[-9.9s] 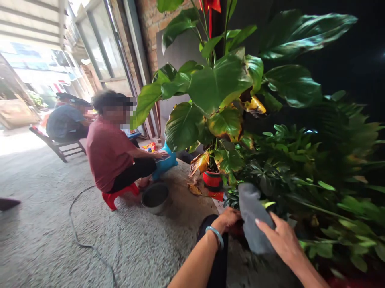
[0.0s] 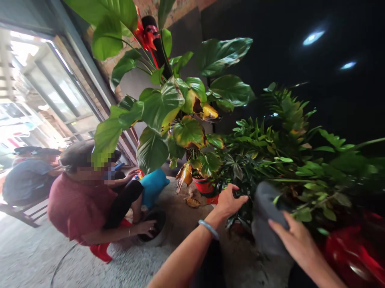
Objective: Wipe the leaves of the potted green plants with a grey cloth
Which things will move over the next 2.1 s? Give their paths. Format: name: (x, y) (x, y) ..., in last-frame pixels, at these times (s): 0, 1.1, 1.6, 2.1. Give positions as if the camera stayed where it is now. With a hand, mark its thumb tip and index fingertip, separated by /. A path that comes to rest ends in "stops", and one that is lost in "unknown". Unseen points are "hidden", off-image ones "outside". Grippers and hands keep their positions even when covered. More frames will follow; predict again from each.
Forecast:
grey cloth: (269, 218) (281, 217) (272, 209) (250, 204)
left hand: (243, 200)/(238, 192) (229, 210)/(223, 208) stops
right hand: (281, 221)/(282, 219) (282, 214)/(281, 212) (272, 210)/(274, 211) (256, 210)/(257, 210)

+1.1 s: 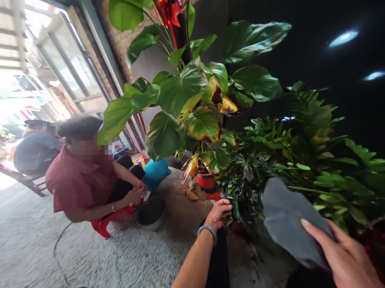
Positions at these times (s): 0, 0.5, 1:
grey cloth: (292, 224) (284, 214) (261, 206)
right hand: (294, 221)/(292, 219) (285, 215)/(285, 217) (269, 214)/(267, 213)

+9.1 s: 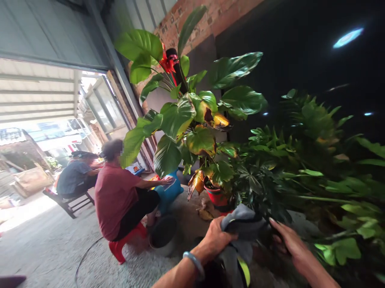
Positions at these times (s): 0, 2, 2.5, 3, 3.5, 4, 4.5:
grey cloth: (242, 234) (226, 203) (222, 193) (224, 199) (235, 206) (239, 214) (237, 221)
left hand: (235, 231)/(235, 223) (224, 204)/(225, 198) (218, 198)/(216, 193) (222, 202)/(221, 194) (231, 209)/(231, 201) (237, 219)/(237, 211) (235, 223)/(233, 216)
right hand: (265, 217)/(276, 232) (266, 224)/(266, 230) (266, 225)/(268, 233) (269, 226)/(267, 230) (271, 231)/(266, 231) (268, 237)/(265, 242) (267, 241)/(266, 244)

